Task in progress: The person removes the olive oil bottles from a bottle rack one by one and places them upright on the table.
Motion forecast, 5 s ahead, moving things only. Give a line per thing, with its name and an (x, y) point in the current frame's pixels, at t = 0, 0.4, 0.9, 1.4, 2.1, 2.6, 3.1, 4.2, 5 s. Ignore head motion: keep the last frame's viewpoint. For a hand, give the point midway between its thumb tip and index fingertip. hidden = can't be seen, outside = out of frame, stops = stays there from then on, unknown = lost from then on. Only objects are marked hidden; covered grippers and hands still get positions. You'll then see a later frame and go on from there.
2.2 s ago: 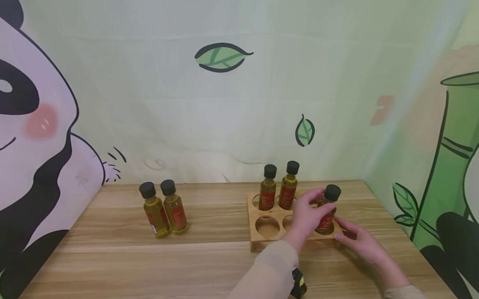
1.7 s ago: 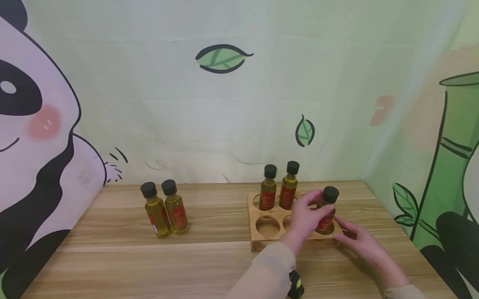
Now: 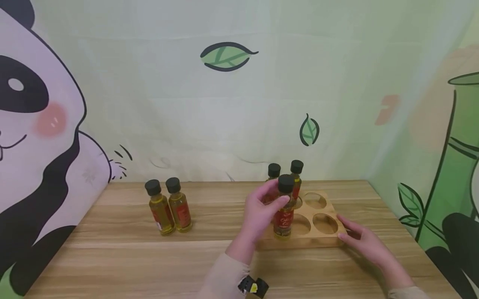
olive oil bottle with red label: (284, 208) (260, 210) (236, 214) (217, 217) (196, 219) (182, 221) (177, 221) (174, 220) (173, 219)
left hand: (280, 185) (257, 188) (234, 191) (215, 194) (194, 198) (181, 200) (176, 200) (173, 198) (166, 197)

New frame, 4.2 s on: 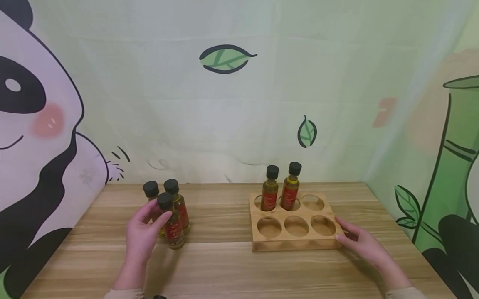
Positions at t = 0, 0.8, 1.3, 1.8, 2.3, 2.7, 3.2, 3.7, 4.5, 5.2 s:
left hand: (171, 200) (163, 199) (162, 201) (167, 204) (190, 207) (207, 210) (224, 207) (245, 200) (260, 180) (267, 171)

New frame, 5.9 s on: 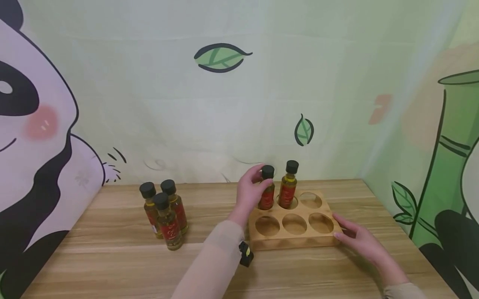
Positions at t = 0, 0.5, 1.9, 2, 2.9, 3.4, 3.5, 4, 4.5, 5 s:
olive oil bottle with red label: (266, 189) (264, 188) (249, 187) (248, 189) (230, 210) (217, 222) (214, 226) (200, 237) (180, 246) (157, 251)
left hand: (264, 170) (261, 170) (245, 163) (243, 165) (228, 183) (215, 195) (212, 198) (198, 208) (178, 216) (156, 220)

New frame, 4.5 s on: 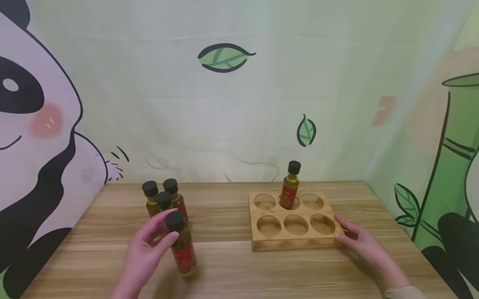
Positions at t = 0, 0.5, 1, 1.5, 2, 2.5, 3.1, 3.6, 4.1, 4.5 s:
olive oil bottle with red label: (182, 245) (159, 249) (149, 247) (143, 234) (145, 229) (148, 226) stops
left hand: (180, 215) (158, 218) (146, 215) (140, 204) (144, 201) (146, 199) (148, 199) (146, 199) (135, 201) (135, 201)

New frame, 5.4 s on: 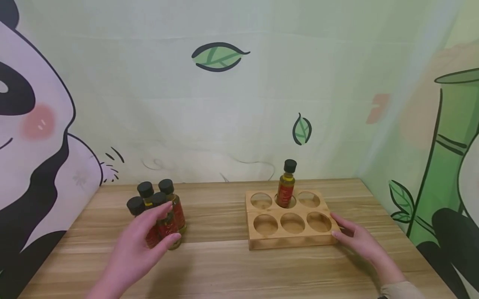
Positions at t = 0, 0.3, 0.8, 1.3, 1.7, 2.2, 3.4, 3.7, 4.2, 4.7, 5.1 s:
left hand: (179, 215) (196, 219) (220, 221) (236, 218) (246, 208) (264, 196) (279, 171) (281, 167) stops

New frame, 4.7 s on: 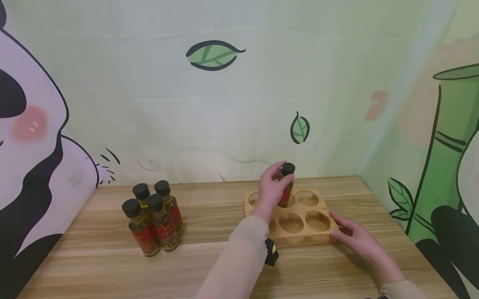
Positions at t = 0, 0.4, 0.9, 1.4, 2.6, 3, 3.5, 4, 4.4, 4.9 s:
olive oil bottle with red label: (285, 186) (285, 186) (285, 180) (278, 183) (235, 214) (218, 224) (202, 235) (183, 243) (169, 246) (155, 247)
left hand: (283, 166) (282, 167) (281, 159) (273, 159) (233, 185) (216, 194) (200, 204) (181, 212) (166, 215) (152, 214)

